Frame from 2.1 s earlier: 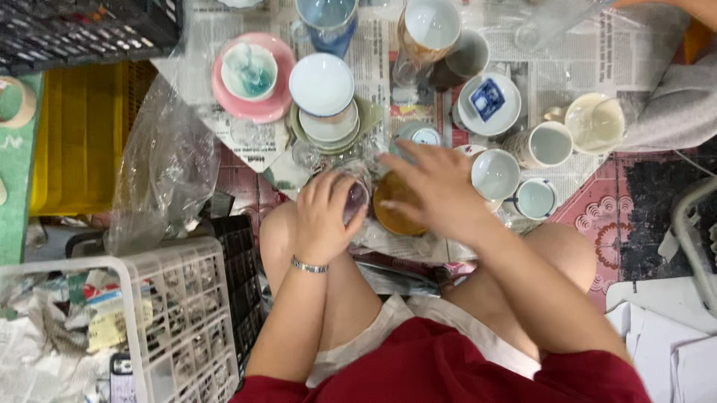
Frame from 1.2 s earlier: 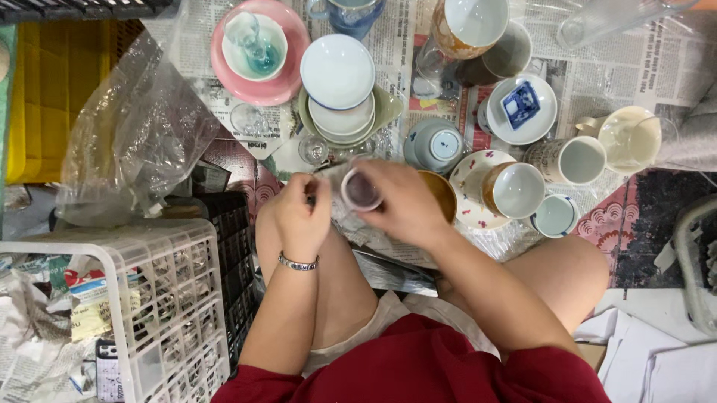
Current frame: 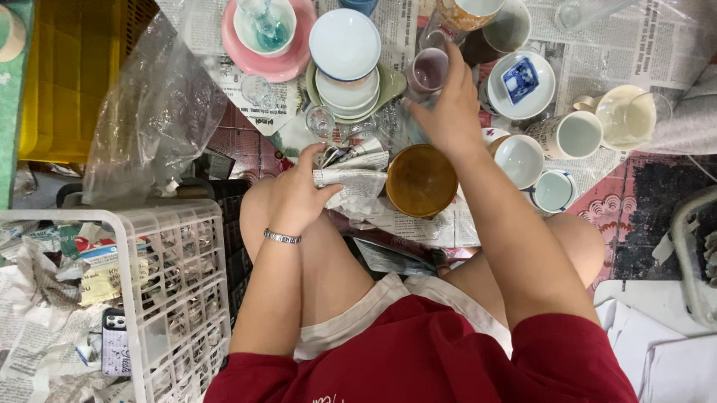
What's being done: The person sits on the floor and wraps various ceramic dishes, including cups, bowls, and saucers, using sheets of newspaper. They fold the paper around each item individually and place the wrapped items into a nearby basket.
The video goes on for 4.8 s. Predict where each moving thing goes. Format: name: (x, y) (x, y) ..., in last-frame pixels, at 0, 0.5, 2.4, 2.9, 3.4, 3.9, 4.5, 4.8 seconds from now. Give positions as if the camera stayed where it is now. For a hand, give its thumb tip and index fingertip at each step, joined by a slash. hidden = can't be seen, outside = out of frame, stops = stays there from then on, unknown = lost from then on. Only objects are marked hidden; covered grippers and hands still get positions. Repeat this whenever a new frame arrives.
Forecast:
crumpled newspaper sheet: (354, 179) (381, 197) outside hidden hidden hidden hidden hidden
newspaper sheet with blue lettering: hidden hidden hidden (462, 214) (458, 269) (466, 259) (466, 257) (481, 278)
left hand: (342, 187)/(320, 146) (354, 203)/(356, 179) (398, 106)/(398, 87) (455, 250)/(452, 214) (431, 249)/(454, 257) (435, 267)/(451, 255) (452, 292)/(448, 235) (447, 289)/(448, 249)
right hand: (407, 106)/(451, 41) (406, 206)/(381, 152) unknown

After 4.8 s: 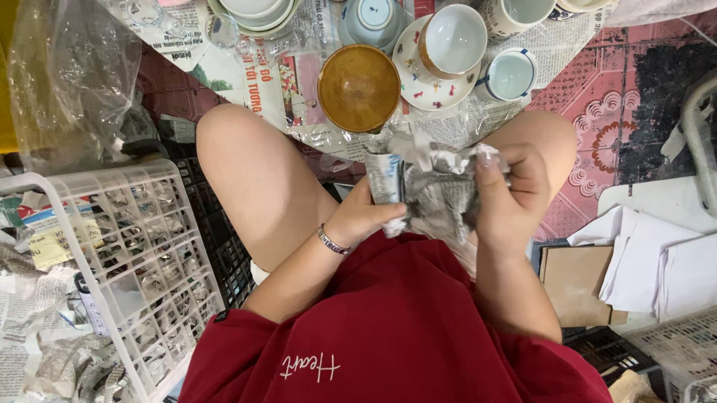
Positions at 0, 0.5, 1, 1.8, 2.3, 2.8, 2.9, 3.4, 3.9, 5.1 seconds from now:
newspaper sheet with blue lettering: (431, 188) (484, 198) (569, 169) (468, 189) (428, 139) (361, 171) (367, 183) (357, 182) (373, 222) (359, 203)
small clear stemmed glass: hidden (381, 185) (291, 117) (266, 91) stops
left hand: (403, 208)/(406, 170) (388, 196)/(395, 170) (319, 118)/(307, 108) (322, 126)/(279, 90) (390, 174)/(385, 142) (370, 199)/(362, 160) (368, 207)/(361, 168) (323, 191)/(327, 166) (330, 212)/(342, 199) (332, 181)/(345, 170)
right hand: (485, 156)/(492, 165) (602, 190)/(604, 200) (711, 201)/(698, 193) (565, 142)/(563, 142) (539, 174)/(479, 116) (442, 166)/(403, 147) (429, 174)/(387, 166) (420, 172)/(414, 160) (437, 194)/(434, 199) (455, 240)/(432, 202)

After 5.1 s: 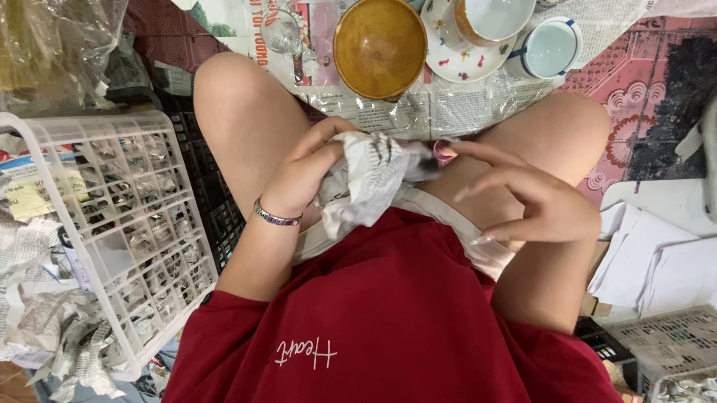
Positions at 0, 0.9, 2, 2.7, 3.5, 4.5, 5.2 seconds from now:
newspaper sheet with blue lettering: (370, 177) (395, 177) (381, 174) (405, 132) (404, 213) (399, 153) (410, 177)
left hand: (343, 151)/(358, 140) (392, 176)/(369, 140) (363, 125)/(360, 101) (290, 107)/(281, 50) (379, 181)/(373, 174) (376, 177)/(383, 152) (375, 177)/(378, 118)
right hand: (470, 226)/(453, 183) (403, 171)/(422, 168) (416, 180)/(408, 174) (444, 167)/(433, 169) (433, 201)/(424, 196) (443, 168)/(439, 151) (464, 172)/(455, 179)

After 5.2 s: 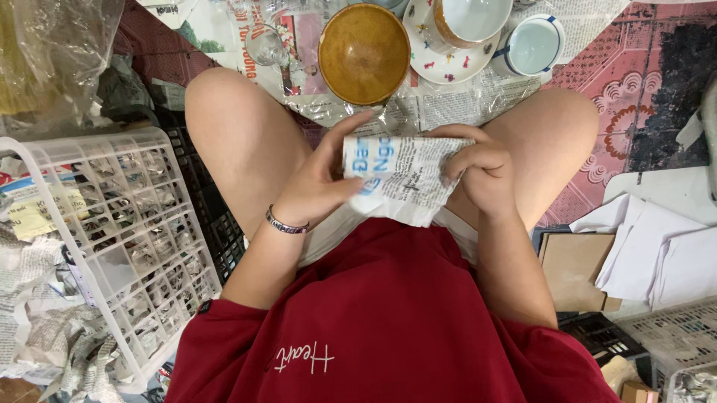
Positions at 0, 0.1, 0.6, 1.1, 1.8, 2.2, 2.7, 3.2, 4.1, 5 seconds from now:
newspaper sheet with blue lettering: (403, 177) (405, 174) (395, 146) (410, 129) (404, 156) (412, 187) (396, 166) (403, 156) (408, 143) (413, 67)
left hand: (368, 178)/(369, 119) (375, 184)/(370, 123) (365, 159)/(352, 107) (355, 154)/(341, 118) (362, 171)/(337, 100) (363, 176)/(368, 133) (369, 153)/(379, 144) (374, 158)/(364, 156) (369, 168)/(362, 164) (358, 58)/(369, 69)
right hand: (459, 169)/(450, 177) (458, 164)/(449, 171) (459, 135)/(450, 117) (445, 141)/(437, 128) (436, 157)/(433, 124) (441, 165)/(431, 150) (477, 148)/(416, 127) (413, 178)/(414, 144) (427, 167)/(427, 157) (451, 52)/(449, 40)

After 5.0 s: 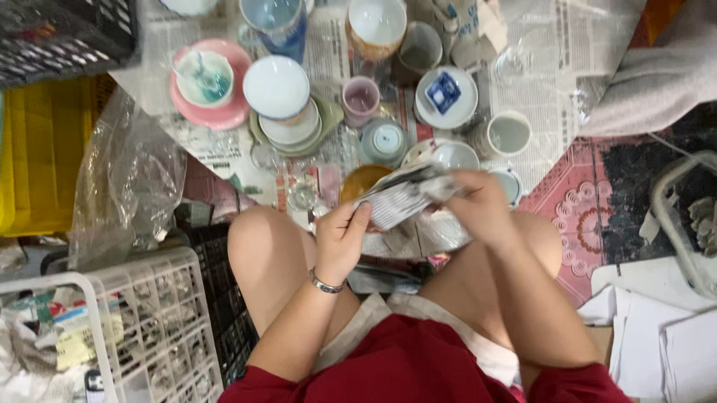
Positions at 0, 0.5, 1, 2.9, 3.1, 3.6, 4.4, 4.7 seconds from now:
newspaper sheet with blue lettering: (406, 194) (504, 30) (504, 30) (504, 30) (504, 30) hidden hidden hidden
newspaper sheet with blue lettering and dark photo: hidden hidden hidden outside (373, 192) (366, 252) (374, 247) (382, 237)
left hand: (367, 204)/(375, 209) (368, 181)/(379, 175) (363, 183)/(371, 171) (356, 199)/(369, 182) (353, 241)/(327, 168) (347, 259)/(357, 221) (319, 235)/(367, 226) (335, 250)/(347, 213)
right hand: (436, 194)/(433, 186) outside outside outside (411, 186)/(413, 161) (382, 271)/(364, 250) (424, 251)/(421, 246) (434, 231)/(439, 226)

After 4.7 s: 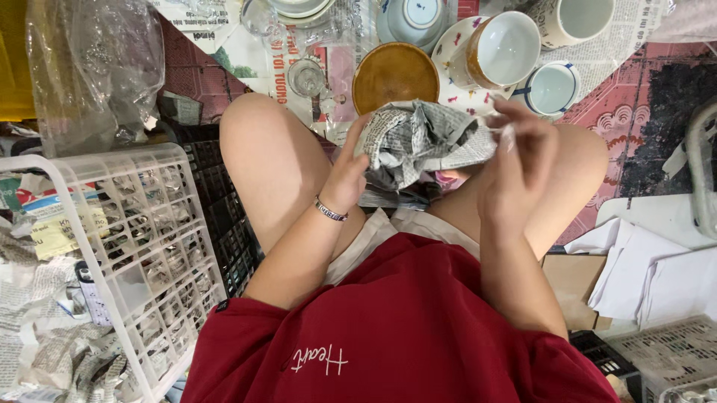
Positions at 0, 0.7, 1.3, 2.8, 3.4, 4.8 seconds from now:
newspaper sheet with blue lettering and dark photo: (420, 143) (407, 152) (412, 166) (401, 158) (397, 151) (416, 170)
blue and white checkered cup: hidden hidden (369, 146) (665, 39) (629, 36) (603, 51)
left hand: (361, 155)/(374, 116) (381, 166)/(389, 119) (324, 134)/(367, 124) (355, 124)/(378, 116) (358, 135)/(377, 110) (353, 176)/(340, 133)
right hand: (493, 136)/(501, 130) (433, 171)/(420, 154) (460, 164)/(472, 153) (620, 69)/(636, 76) (589, 77)/(625, 48) (477, 183)/(470, 178)

